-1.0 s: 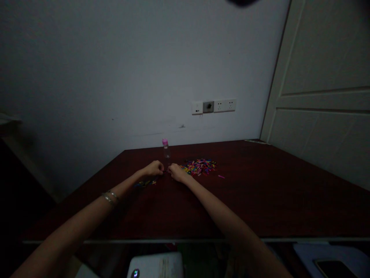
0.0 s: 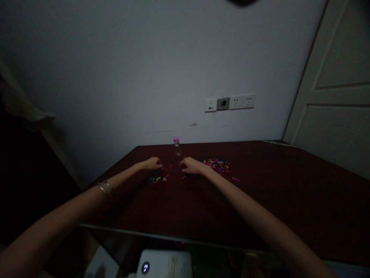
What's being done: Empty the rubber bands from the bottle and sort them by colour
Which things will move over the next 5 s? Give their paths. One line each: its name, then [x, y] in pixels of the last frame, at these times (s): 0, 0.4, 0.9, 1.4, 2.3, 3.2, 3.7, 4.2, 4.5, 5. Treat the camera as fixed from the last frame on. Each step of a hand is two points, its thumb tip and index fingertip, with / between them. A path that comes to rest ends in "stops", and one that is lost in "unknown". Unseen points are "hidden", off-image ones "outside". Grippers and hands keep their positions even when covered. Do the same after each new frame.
small bunch of mixed rubber bands: [160, 179] [159, 179] [159, 179] [166, 173] hidden hidden hidden hidden hidden hidden
left hand: [163, 167]/[160, 169] [160, 175]/[155, 178] [157, 183]/[159, 180] [165, 175]/[165, 175] [171, 165]/[173, 166] [173, 170]/[174, 170] [180, 161]/[182, 158] unknown
right hand: [184, 170]/[180, 168] [167, 174]/[162, 169] [167, 181]/[161, 179] [171, 173]/[169, 174] [183, 170]/[178, 169] [181, 173]/[178, 175] [200, 164]/[196, 162] [186, 180]/[181, 174] [186, 176]/[183, 177] [200, 158]/[197, 157]

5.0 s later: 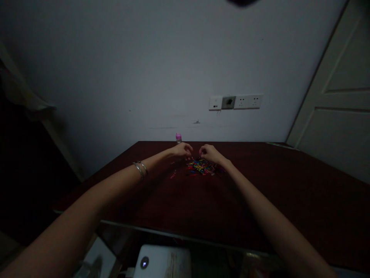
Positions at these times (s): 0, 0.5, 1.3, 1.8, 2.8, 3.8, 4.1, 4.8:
pile of multicoloured rubber bands: [202, 166] [202, 166] [202, 166] [202, 166] [202, 166] [208, 167] [208, 163] [210, 164]
left hand: [188, 156]/[192, 154] [172, 165]/[174, 165] [171, 169]/[172, 170] [187, 155]/[188, 155] [185, 162]/[186, 162] [208, 162]/[205, 159] [205, 150]/[204, 149] [206, 157]/[207, 156]
right hand: [202, 156]/[199, 155] [186, 177]/[180, 173] [179, 174]/[178, 176] [204, 159]/[202, 158] [193, 175]/[190, 177] [210, 160]/[212, 160] [213, 150]/[213, 151] [218, 155]/[216, 153]

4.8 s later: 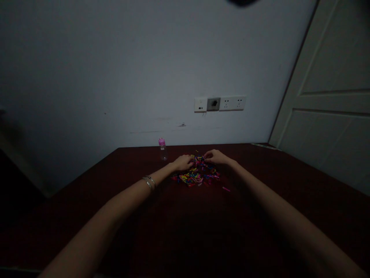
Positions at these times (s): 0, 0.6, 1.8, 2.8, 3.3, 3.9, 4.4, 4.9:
clear bottle with pink cap: [163, 149] [163, 149] [163, 149] [163, 149] [163, 149] [163, 149] [165, 148] [182, 142]
left hand: [193, 164]/[195, 162] [194, 166]/[195, 162] [203, 171]/[204, 168] [178, 164]/[181, 160] [164, 147]/[156, 141] [167, 156]/[159, 151] [169, 154]/[165, 150] [186, 148]/[182, 145]
right hand: [205, 161]/[204, 159] [201, 161]/[198, 159] [229, 190]/[221, 183] [213, 175]/[214, 173] [220, 170]/[222, 171] [220, 172]/[222, 172] stops

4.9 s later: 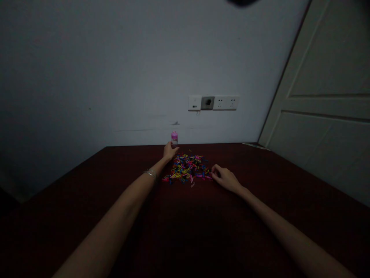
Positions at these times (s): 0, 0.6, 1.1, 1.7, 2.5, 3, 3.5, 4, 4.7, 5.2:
clear bottle with pink cap: [175, 142] [187, 143] [188, 142] [198, 144] stops
left hand: [178, 148]/[175, 145] [191, 148]/[187, 145] [191, 147]/[187, 144] [201, 149]/[197, 146] [204, 152]/[196, 145] [193, 151]/[193, 146] unknown
right hand: [213, 175]/[213, 174] [213, 175]/[212, 174] [213, 175]/[212, 174] [212, 175]/[212, 174] [212, 175]/[212, 174] [212, 175]/[212, 174] [212, 175]/[212, 174] [212, 175]/[211, 174] [207, 174]/[206, 172] [204, 168]/[203, 166]

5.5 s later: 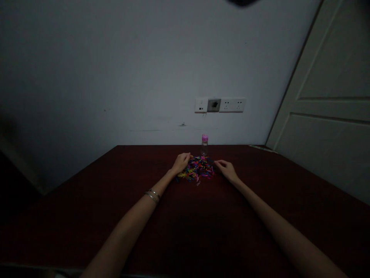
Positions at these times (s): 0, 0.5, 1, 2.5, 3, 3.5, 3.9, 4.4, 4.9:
pale pink rubber band: [198, 183] [198, 183] [198, 183] [180, 194] stops
left hand: [190, 154]/[193, 158] [184, 148]/[185, 156] [176, 153]/[171, 160] [178, 165]/[175, 170] [174, 180]/[177, 180] [175, 178]/[176, 178] [183, 178]/[185, 179] [197, 188]/[199, 188] [175, 157]/[175, 162]
right hand: [215, 162]/[213, 164] [215, 164]/[214, 165] [206, 176]/[205, 176] [186, 193]/[180, 191] [193, 184]/[191, 181] [200, 177]/[198, 174] [204, 175]/[201, 172] [209, 172]/[206, 171] [211, 179]/[213, 178]

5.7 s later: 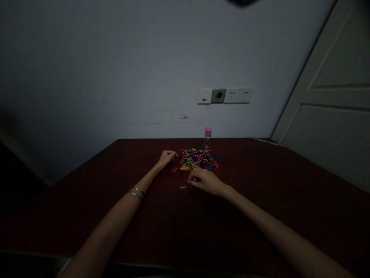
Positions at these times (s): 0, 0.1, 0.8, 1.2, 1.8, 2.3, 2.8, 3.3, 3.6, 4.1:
pink rubber band: hidden hidden [175, 168] [175, 168] [174, 168] [183, 182] stops
light pink rubber band: hidden hidden [201, 172] [201, 172] [201, 172] [201, 172] [201, 172] [200, 172] [187, 180] [181, 186]
left hand: [177, 152]/[178, 157] [177, 152]/[178, 157] [171, 162]/[174, 163] [168, 172]/[172, 171] [169, 171]/[172, 173] [178, 182]/[180, 182] [173, 156]/[172, 159] [173, 155]/[172, 161] [173, 156]/[173, 162] [173, 159]/[173, 163]
right hand: [191, 181]/[191, 182] [187, 186]/[187, 186] [209, 164]/[208, 165] [210, 164]/[209, 166] [211, 165]/[210, 167] [207, 170]/[204, 170] [203, 174]/[199, 173] [202, 172]/[201, 173] [190, 178]/[189, 180] [192, 177]/[190, 177]

